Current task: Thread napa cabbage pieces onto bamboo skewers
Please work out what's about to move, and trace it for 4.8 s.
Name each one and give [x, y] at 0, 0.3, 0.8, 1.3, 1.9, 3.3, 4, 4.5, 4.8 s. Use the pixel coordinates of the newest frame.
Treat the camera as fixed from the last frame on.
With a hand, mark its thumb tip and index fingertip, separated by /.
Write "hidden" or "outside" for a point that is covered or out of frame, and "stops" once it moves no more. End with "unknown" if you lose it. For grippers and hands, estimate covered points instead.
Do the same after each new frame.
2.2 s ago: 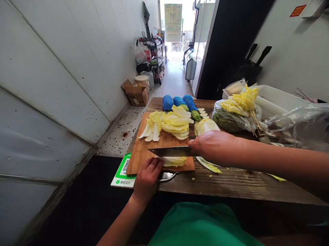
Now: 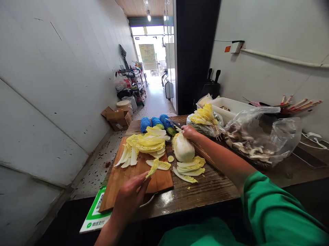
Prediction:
broad napa cabbage piece: [153, 169] [140, 168] [144, 175] [132, 168] [140, 164] [153, 176] [158, 173] [152, 175] [152, 177]
bamboo skewer: hidden hidden hidden hidden hidden [192, 199] [158, 182] [155, 193] [156, 194]
left hand: [149, 182]/[150, 173] [140, 180]/[140, 171] [138, 180]/[142, 172] [141, 173]/[145, 171] [147, 172]/[144, 170] [150, 182]/[148, 171] [153, 181]/[153, 173] [145, 182]/[145, 177] [143, 183]/[145, 180]

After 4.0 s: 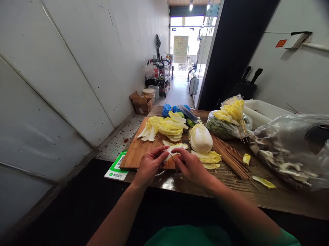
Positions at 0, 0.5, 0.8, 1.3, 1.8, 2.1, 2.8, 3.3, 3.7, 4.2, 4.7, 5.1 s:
broad napa cabbage piece: [174, 149] [166, 151] [166, 153] [166, 153] [168, 153] [166, 152] [168, 156] [169, 156] [170, 161] [185, 177] [185, 177] [186, 180]
bamboo skewer: [172, 156] [167, 165] [168, 166] [168, 167] [169, 167] [170, 166] [168, 170] [169, 171] [169, 176] [185, 192] [184, 191] [185, 195]
left hand: [169, 153]/[169, 148] [159, 154]/[160, 151] [157, 155]/[160, 153] [158, 155]/[161, 153] [162, 156]/[162, 154] [159, 157]/[160, 155] [159, 159]/[161, 159] [162, 162]/[163, 162] [163, 171]/[164, 170] [176, 186]/[178, 183] [177, 186]/[179, 184] [178, 189]/[181, 188]
right hand: [176, 162]/[171, 155] [173, 175]/[168, 167] [175, 177]/[169, 168] [176, 177]/[169, 169] [177, 177]/[170, 170] [177, 177]/[171, 169] [177, 182]/[170, 173] [177, 183]/[170, 176] [179, 188]/[170, 179] [196, 204]/[183, 193] [195, 204]/[186, 193] [195, 208]/[185, 198]

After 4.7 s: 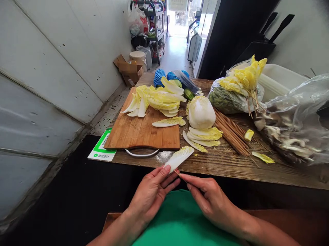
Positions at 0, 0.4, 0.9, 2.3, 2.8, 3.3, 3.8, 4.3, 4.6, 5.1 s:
broad napa cabbage piece: [179, 158] [180, 161] [182, 162] [184, 164] [184, 164] [191, 170] [180, 163] [194, 171] [210, 165] [227, 159]
bamboo skewer: [177, 174] [179, 177] [182, 180] [184, 186] [185, 184] [184, 185] [187, 191] [184, 183] [205, 175] [223, 168]
left hand: [170, 168]/[172, 166] [171, 171]/[175, 170] [174, 174]/[178, 172] [176, 173]/[182, 174] [177, 175]/[183, 175] [184, 182]/[189, 185] [173, 173]/[176, 172] [188, 183]/[193, 185] [188, 166]/[196, 163] [197, 132]/[199, 131]
right hand: [190, 187]/[179, 175] [190, 190]/[179, 180] [189, 189]/[180, 187] [189, 192]/[184, 197] [189, 191]/[184, 196] [190, 192]/[186, 200] [200, 205]/[192, 210] [196, 202]/[190, 212] [214, 187]/[204, 187] [228, 177]/[219, 183]

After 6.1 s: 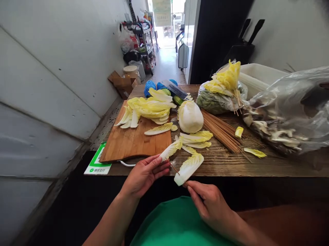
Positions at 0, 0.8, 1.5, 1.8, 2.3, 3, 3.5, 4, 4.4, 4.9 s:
broad napa cabbage piece: [189, 169] [185, 170] [185, 169] [186, 169] [185, 169] [190, 172] [193, 171] [219, 156] [204, 156] [201, 158]
bamboo skewer: [181, 178] [177, 178] [177, 177] [178, 177] [177, 177] [189, 180] [191, 178] [210, 163] [198, 157] [196, 158]
ragged napa cabbage piece: [172, 150] [169, 153] [169, 152] [168, 152] [168, 152] [142, 130] [168, 124] [194, 137] stops
left hand: [163, 158]/[165, 155] [157, 160]/[160, 160] [156, 159]/[161, 159] [156, 160]/[160, 159] [155, 159]/[159, 159] [139, 138]/[136, 134] [160, 133]/[160, 134] [181, 142]/[183, 140] [130, 117]/[124, 121] [137, 127]/[130, 118]
right hand: [190, 189]/[185, 195] [186, 190]/[183, 198] [186, 190]/[185, 200] [187, 190]/[186, 199] [186, 191]/[185, 201] [196, 193]/[185, 190] [199, 191]/[189, 186] [218, 181]/[208, 172] [207, 176]/[199, 170] [205, 177]/[197, 171]

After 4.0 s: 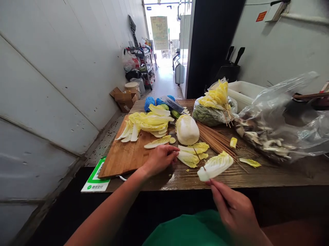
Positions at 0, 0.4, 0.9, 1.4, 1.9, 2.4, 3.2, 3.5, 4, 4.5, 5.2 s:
broad napa cabbage piece: [215, 167] [201, 167] [198, 169] [176, 170] [170, 175] [175, 172] [172, 169] [174, 168] [173, 172] [171, 174] [168, 172]
bamboo skewer: [207, 174] [195, 168] [194, 169] [169, 173] [165, 180] [168, 178] [165, 175] [168, 174] [166, 178] [163, 183] [159, 181]
narrow napa cabbage strip: [135, 133] [135, 133] [134, 133] [130, 145] [133, 163] [150, 156] [158, 159] [154, 156] [140, 160] [158, 165] [157, 168]
left hand: [179, 154]/[181, 152] [132, 131]/[126, 135] [137, 140]/[131, 131] [132, 156]/[131, 149] [147, 166]/[147, 163] [152, 170]/[152, 158] [155, 169]/[155, 155] [151, 166]/[155, 160] [136, 164]/[135, 160] [150, 173]/[152, 170] [153, 178]/[154, 173]
right hand: [215, 191]/[206, 183] [205, 187]/[198, 181] [203, 188]/[196, 183] [181, 189]/[173, 186] [175, 194]/[169, 189] [178, 193]/[172, 187] [175, 188]/[169, 184] [177, 185]/[171, 181] [176, 194]/[169, 188] [173, 194]/[169, 195] [170, 191]/[164, 190]

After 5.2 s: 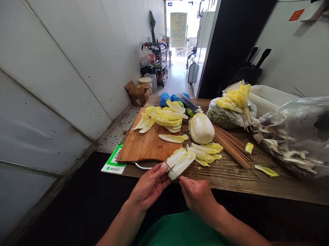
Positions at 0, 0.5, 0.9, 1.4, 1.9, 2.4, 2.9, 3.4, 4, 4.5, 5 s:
broad napa cabbage piece: [182, 165] [180, 165] [183, 161] [183, 163] [183, 163] [183, 165] [180, 164] [178, 166] [186, 177] stops
bamboo skewer: [173, 172] [172, 172] [173, 169] [173, 170] [175, 169] [174, 171] [172, 170] [169, 172] [179, 184] stops
left hand: [168, 168]/[169, 163] [166, 167]/[167, 161] [167, 167]/[169, 160] [167, 168]/[168, 162] [165, 166]/[167, 160] [167, 166]/[169, 160] [165, 167]/[166, 162] [161, 168]/[163, 163] [160, 166]/[163, 163] stops
right hand: [183, 183]/[177, 181] [182, 184]/[176, 177] [182, 182]/[175, 176] [182, 182]/[176, 177] [184, 182]/[178, 178] [184, 184]/[179, 184] [181, 182]/[176, 180] [180, 185]/[176, 187] [190, 198]/[182, 190] stops

